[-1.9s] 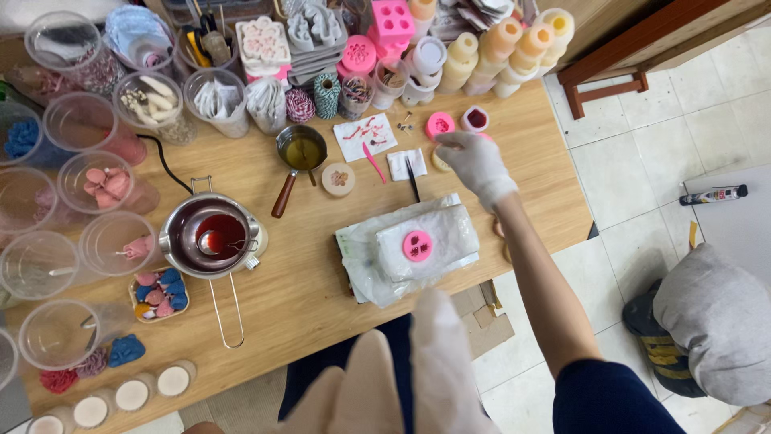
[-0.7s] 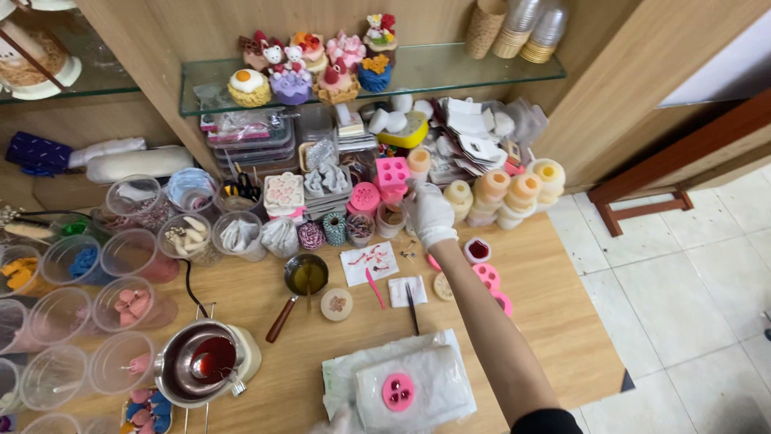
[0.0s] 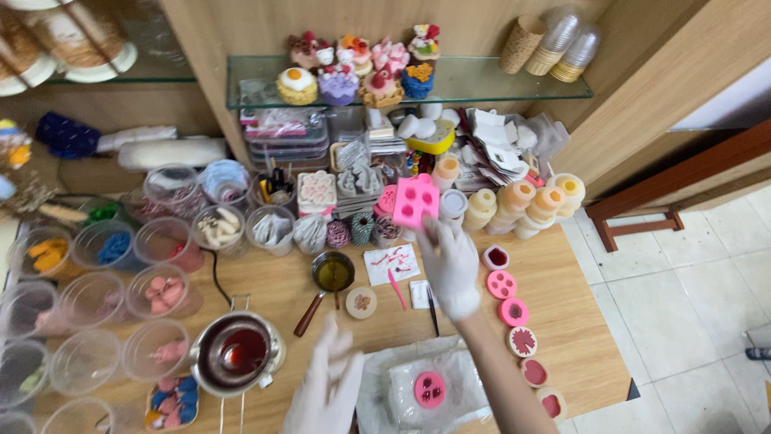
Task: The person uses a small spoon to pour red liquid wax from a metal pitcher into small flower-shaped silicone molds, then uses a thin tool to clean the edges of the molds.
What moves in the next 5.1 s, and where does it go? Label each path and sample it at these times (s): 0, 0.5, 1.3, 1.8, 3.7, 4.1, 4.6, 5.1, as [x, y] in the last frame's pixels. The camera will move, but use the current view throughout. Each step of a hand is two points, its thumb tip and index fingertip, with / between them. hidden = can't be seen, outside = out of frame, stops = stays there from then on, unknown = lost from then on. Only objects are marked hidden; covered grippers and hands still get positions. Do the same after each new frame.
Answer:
square pink four-cavity silicone mold: [416, 203] [303, 423] outside outside outside [30, 336] [72, 385] outside
left hand: [350, 366]/[319, 322] [260, 386]/[303, 372] [220, 413]/[266, 399] [189, 398]/[246, 384] [7, 241]/outside outside/[1, 309] outside/[52, 346] outside
right hand: [418, 235]/[427, 223] [348, 433]/[359, 379] outside/[291, 428] outside [358, 364]/[356, 353] [337, 371]/[333, 361] [245, 412]/[235, 397] outside

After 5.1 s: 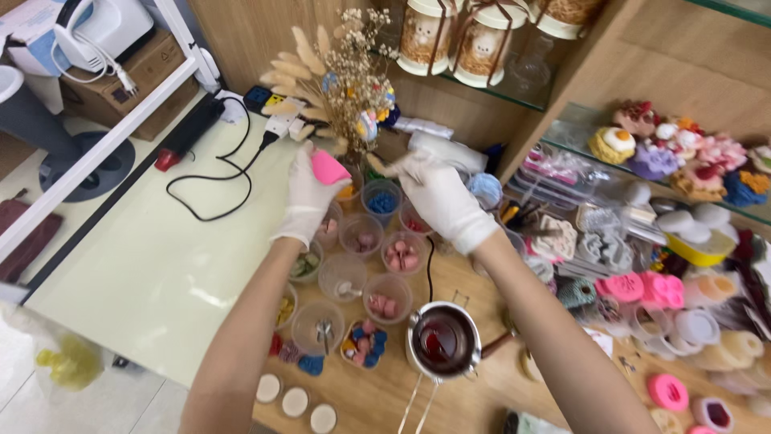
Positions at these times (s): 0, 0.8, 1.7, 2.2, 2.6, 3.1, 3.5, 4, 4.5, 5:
square pink four-cavity silicone mold: [328, 168] [331, 147] [467, 379] outside outside [439, 306] [436, 320] [462, 374] [455, 335] [440, 323]
left hand: [348, 181]/[307, 142] [351, 165]/[315, 133] [440, 333]/[463, 331] outside [484, 406]/[487, 396] [451, 316]/[444, 293] [422, 291]/[441, 299] [444, 329]/[474, 338] [446, 305]/[456, 307] [435, 294]/[459, 294]
right hand: [399, 180]/[389, 175] [361, 157]/[341, 143] [504, 375]/[505, 338] outside outside/[540, 427] [450, 336]/[452, 327] [477, 353]/[480, 342] [460, 402]/[474, 377] [453, 357]/[464, 337] [481, 369]/[496, 364]

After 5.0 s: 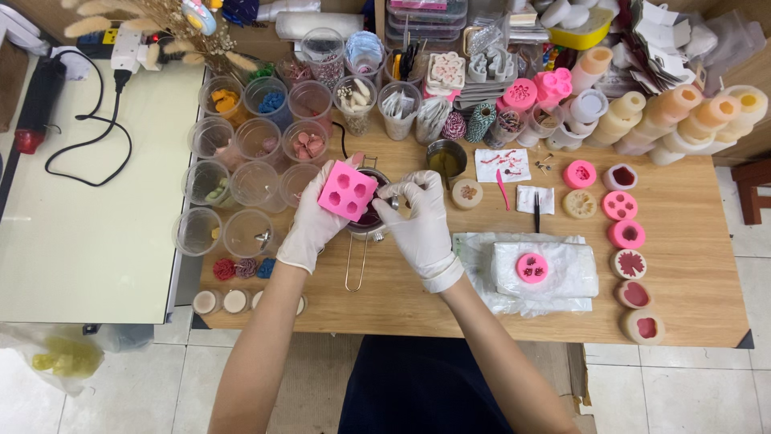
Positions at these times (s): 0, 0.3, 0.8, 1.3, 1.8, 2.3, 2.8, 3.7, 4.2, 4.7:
square pink four-cavity silicone mold: [347, 190] [349, 188] [355, 179] [350, 171] [354, 177] [354, 176] [350, 181] [355, 176] [369, 183] [364, 203]
left hand: [328, 164]/[356, 158] [330, 159]/[357, 155] [371, 197]/[338, 152] [368, 189]/[334, 148] [369, 193]/[346, 151] [368, 195]/[343, 152] [375, 191]/[331, 149] [374, 195]/[329, 143] [383, 192]/[344, 155] [385, 198]/[350, 166]
right hand: [377, 206]/[388, 195] [386, 192]/[388, 182] [376, 177]/[356, 166] [370, 182]/[358, 170] [394, 183]/[378, 163] [379, 187]/[359, 180] [363, 193]/[356, 173] [387, 141]/[386, 136] [376, 176]/[360, 171] [377, 190]/[365, 187]

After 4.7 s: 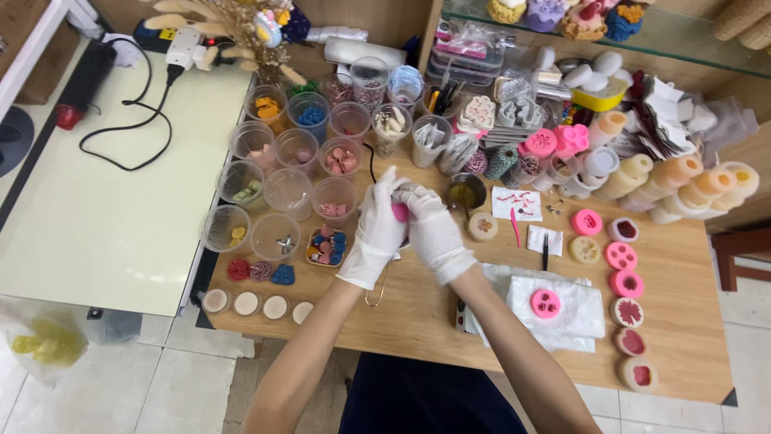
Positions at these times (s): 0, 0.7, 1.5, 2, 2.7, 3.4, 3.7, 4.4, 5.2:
square pink four-cavity silicone mold: [400, 210] [491, 279] [620, 346] [582, 314] [594, 323] stops
left hand: [416, 209]/[392, 174] [464, 235]/[496, 250] [513, 361]/[509, 375] [498, 350]/[494, 364] outside/[650, 395] [596, 352]/[584, 331] [532, 371]/[525, 361] [522, 371]/[514, 359] [518, 369]/[510, 355]
right hand: [419, 199]/[409, 194] [486, 323]/[563, 252] [608, 368]/[626, 320] [579, 338]/[583, 289] [733, 299]/[719, 269] [559, 224]/[555, 212] [537, 213]/[531, 201] [532, 212]/[531, 206] [525, 225]/[526, 221]

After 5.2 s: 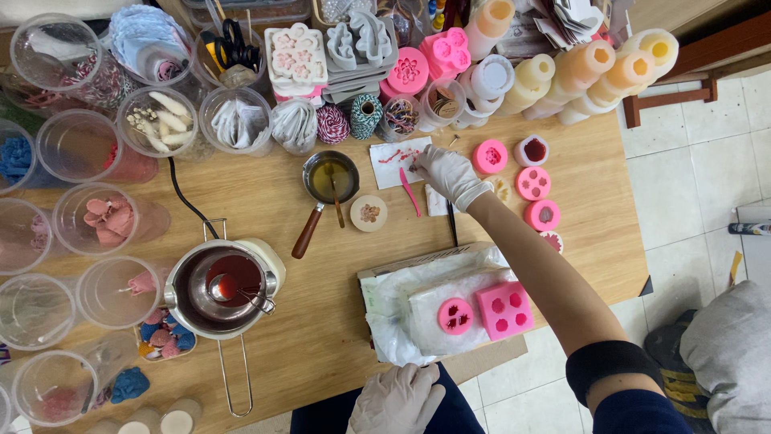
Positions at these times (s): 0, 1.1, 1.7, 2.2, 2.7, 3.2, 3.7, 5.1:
left hand: [437, 393]/[427, 371] [412, 201]/[412, 173] [418, 199]/[410, 177] [417, 206]/[414, 180] [416, 209]/[417, 179] [418, 209]/[416, 182] [419, 201]/[411, 178] [222, 351]/[173, 331]
right hand: [418, 173]/[418, 166] [424, 172]/[425, 167] [436, 168]/[432, 155] [425, 169]/[423, 162] [418, 120]/[423, 102] [402, 163]/[393, 150] [403, 166]/[401, 155] [536, 360]/[559, 312]

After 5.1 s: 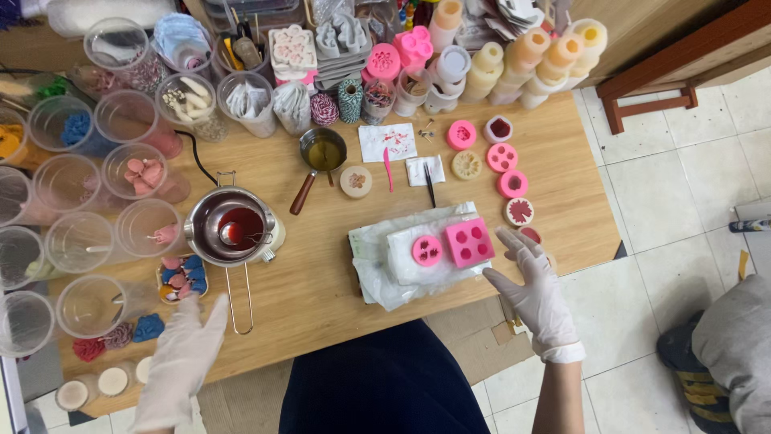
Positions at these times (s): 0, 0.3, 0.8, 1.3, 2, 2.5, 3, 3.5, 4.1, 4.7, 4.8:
metal pitcher with wire handle: [230, 227] [230, 227] [230, 231] [340, 217] [460, 247] [466, 250] [459, 245] [464, 249] [474, 247] stops
small metal spoon: [234, 234] [234, 234] [234, 234] [334, 219] [463, 254] [470, 258] [461, 247] [470, 237] [469, 242] stops
left hand: [221, 300]/[182, 288] [209, 279]/[221, 278] [231, 273]/[262, 282] [316, 276]/[344, 298] [420, 294]/[435, 321] [427, 297]/[440, 323] [420, 292]/[433, 321] [423, 297]/[433, 320] [431, 293]/[430, 320] [433, 291]/[431, 316] [432, 291]/[431, 314]
right hand: [483, 276]/[498, 232] [491, 270]/[504, 230] [388, 298]/[392, 255] [372, 232]/[390, 208] [480, 244]/[518, 221] [505, 248]/[503, 235] [489, 251]/[482, 230] [494, 253]/[491, 238] [513, 233]/[503, 230] [515, 228]/[503, 228] [515, 227]/[503, 225]

